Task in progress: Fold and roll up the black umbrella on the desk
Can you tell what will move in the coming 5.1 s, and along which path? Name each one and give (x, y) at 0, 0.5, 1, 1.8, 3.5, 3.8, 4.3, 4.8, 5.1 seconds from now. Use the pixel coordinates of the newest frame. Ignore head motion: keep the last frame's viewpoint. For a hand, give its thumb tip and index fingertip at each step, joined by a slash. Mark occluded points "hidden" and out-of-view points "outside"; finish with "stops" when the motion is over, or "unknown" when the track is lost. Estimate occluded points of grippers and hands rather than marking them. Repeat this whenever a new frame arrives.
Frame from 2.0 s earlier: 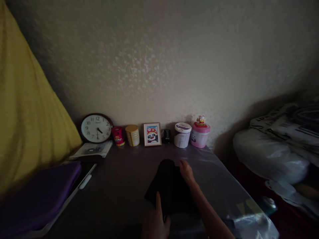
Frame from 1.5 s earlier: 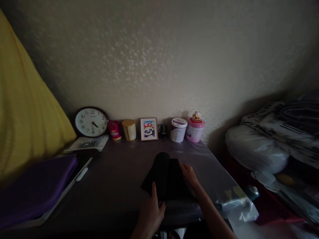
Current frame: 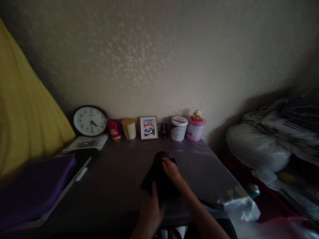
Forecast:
left hand: (162, 202)/(153, 183) (161, 203)/(153, 184) (162, 201)/(155, 183) (160, 200)/(152, 180) (161, 203)/(155, 181) (161, 204)/(157, 182) (157, 201)/(158, 183) (163, 203)/(159, 182) (167, 208)/(160, 182)
right hand: (164, 163)/(161, 159) (157, 175)/(155, 168) (160, 178)/(153, 174) (165, 154)/(163, 151) unknown

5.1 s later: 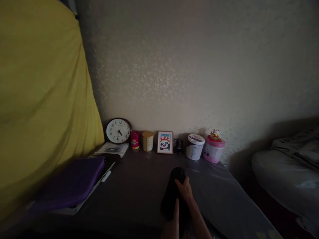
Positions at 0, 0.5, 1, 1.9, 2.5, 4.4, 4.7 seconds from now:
black folding umbrella: (174, 194) (182, 192) (182, 192) (181, 190) (182, 191) (183, 194) (182, 194)
left hand: (182, 233)/(175, 201) (188, 232)/(189, 229) (187, 234)/(183, 219) unknown
right hand: (177, 179)/(184, 174) (187, 176)/(186, 174) (183, 175)/(184, 174) (181, 177)/(184, 177) (182, 178)/(183, 177) (184, 180)/(183, 181) (180, 180)/(184, 181)

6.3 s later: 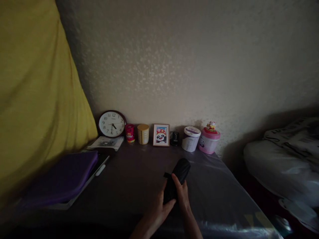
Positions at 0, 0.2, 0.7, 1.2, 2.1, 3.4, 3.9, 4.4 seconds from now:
black folding umbrella: (176, 181) (172, 181) (170, 183) (170, 183) (171, 183) (167, 183) (166, 183) (168, 180)
left hand: (172, 200)/(168, 180) (165, 201)/(164, 179) (161, 204)/(165, 184) (162, 207)/(162, 182) (161, 207)/(167, 186) (157, 201)/(153, 186) (153, 209)/(156, 186) (151, 212)/(159, 191)
right hand: (174, 175)/(176, 175) (171, 177)/(177, 175) (168, 179)/(165, 179) (172, 179)/(170, 178) (167, 179)/(164, 180) unknown

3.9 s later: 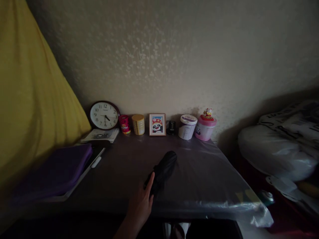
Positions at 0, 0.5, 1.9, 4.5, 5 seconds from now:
black folding umbrella: (163, 170) (164, 167) (165, 172) hidden (173, 167)

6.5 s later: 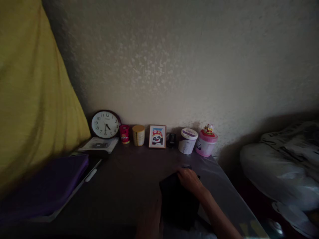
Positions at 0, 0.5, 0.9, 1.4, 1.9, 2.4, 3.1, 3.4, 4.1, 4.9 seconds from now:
black folding umbrella: (179, 199) (179, 198) (178, 197) (179, 194) (178, 197) (179, 197) (179, 190) stops
left hand: (160, 223)/(160, 192) (160, 222)/(164, 198) (157, 223)/(170, 197) (160, 226)/(166, 195) (159, 224)/(165, 196) (161, 223)/(164, 195) (165, 215)/(164, 192) (165, 215)/(164, 193) (164, 215)/(164, 193) (167, 212)/(167, 191)
right hand: (180, 172)/(177, 174) (175, 176)/(172, 176) (174, 175)/(171, 177) (174, 190)/(170, 185) (181, 169)/(178, 166) (178, 171)/(175, 171) (200, 191)/(199, 188) (195, 187)/(195, 186) (170, 175)/(172, 170) (168, 183)/(162, 182)

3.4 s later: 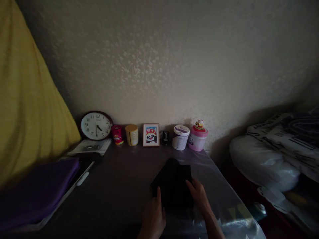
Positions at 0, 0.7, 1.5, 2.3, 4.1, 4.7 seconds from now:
right hand: (187, 180)/(188, 179) (164, 171)/(166, 166) (161, 179)/(156, 178) (169, 166)/(166, 164) (168, 166)/(169, 162) (163, 170)/(164, 166)

